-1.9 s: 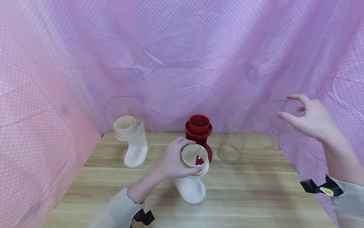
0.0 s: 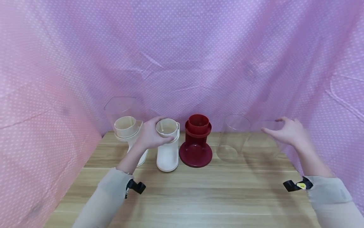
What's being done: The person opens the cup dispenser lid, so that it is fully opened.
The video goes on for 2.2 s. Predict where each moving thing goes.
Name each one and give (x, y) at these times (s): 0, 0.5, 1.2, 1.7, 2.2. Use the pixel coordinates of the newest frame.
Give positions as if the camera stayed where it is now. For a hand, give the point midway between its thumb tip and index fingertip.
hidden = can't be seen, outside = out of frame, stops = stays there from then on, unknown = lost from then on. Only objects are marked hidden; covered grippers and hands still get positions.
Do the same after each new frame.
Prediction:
clear plastic dispenser lid: (263, 142) (259, 148) stops
left hand: (168, 129) (166, 125) (167, 127) (148, 112) (98, 106)
right hand: (272, 124) (261, 132) (258, 134) (265, 126) (205, 104)

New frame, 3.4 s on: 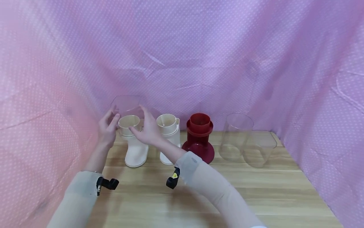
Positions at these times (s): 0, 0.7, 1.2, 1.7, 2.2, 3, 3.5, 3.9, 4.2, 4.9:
cream cup dispenser base: (134, 141) (158, 154) (192, 160) (201, 164) (197, 166) (197, 173) (197, 174) (197, 174) (197, 174) (194, 171)
clear plastic dispenser lid: (128, 116) (149, 120) (196, 127) (207, 133) (205, 137) (204, 145) (203, 147) (204, 146) (203, 147) (200, 144)
left hand: (116, 112) (134, 118) (180, 128) (193, 133) (192, 138) (191, 145) (182, 138) (190, 149) (189, 154) (188, 156)
right hand: (132, 116) (159, 121) (208, 132) (220, 137) (216, 144) (216, 152) (222, 143) (219, 139) (218, 139) (213, 138)

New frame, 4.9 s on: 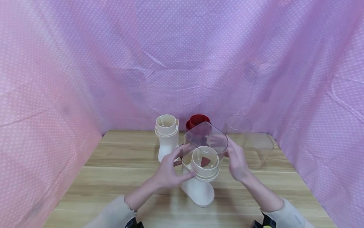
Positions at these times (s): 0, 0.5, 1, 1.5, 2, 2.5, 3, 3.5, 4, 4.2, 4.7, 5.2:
cream cup dispenser base: (201, 176) (202, 176) (206, 179) (210, 183) stops
clear plastic dispenser lid: (205, 148) (206, 148) (209, 151) (212, 154) (213, 155) (212, 154) (211, 154) (212, 154) (213, 156) stops
left hand: (193, 161) (196, 162) (199, 167) (204, 172) (205, 172) (202, 169) (203, 170) (203, 173) (199, 174) stops
right hand: (219, 142) (218, 142) (222, 145) (230, 143) (227, 144) (204, 130) (199, 139) (199, 147) (200, 146) (206, 145) (217, 155) (216, 153)

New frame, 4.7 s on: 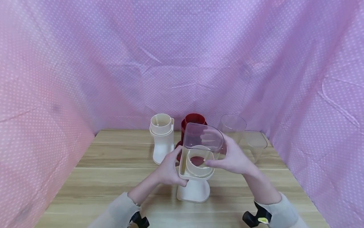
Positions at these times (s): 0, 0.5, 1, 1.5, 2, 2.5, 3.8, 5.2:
cream cup dispenser base: (196, 175) (194, 174) (194, 173) (194, 173) (195, 175) (196, 177) (188, 178) (170, 172)
clear plastic dispenser lid: (201, 148) (199, 148) (196, 146) (197, 146) (199, 148) (220, 125) (277, 125) (287, 134)
left hand: (188, 169) (187, 169) (186, 167) (191, 164) (192, 166) (191, 166) (194, 163) (170, 154)
right hand: (203, 147) (201, 146) (198, 140) (190, 137) (191, 140) (227, 103) (290, 107) (301, 113)

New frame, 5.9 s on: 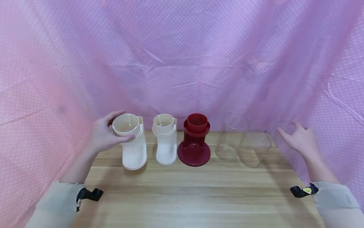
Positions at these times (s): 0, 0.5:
right hand: (289, 125) (280, 131)

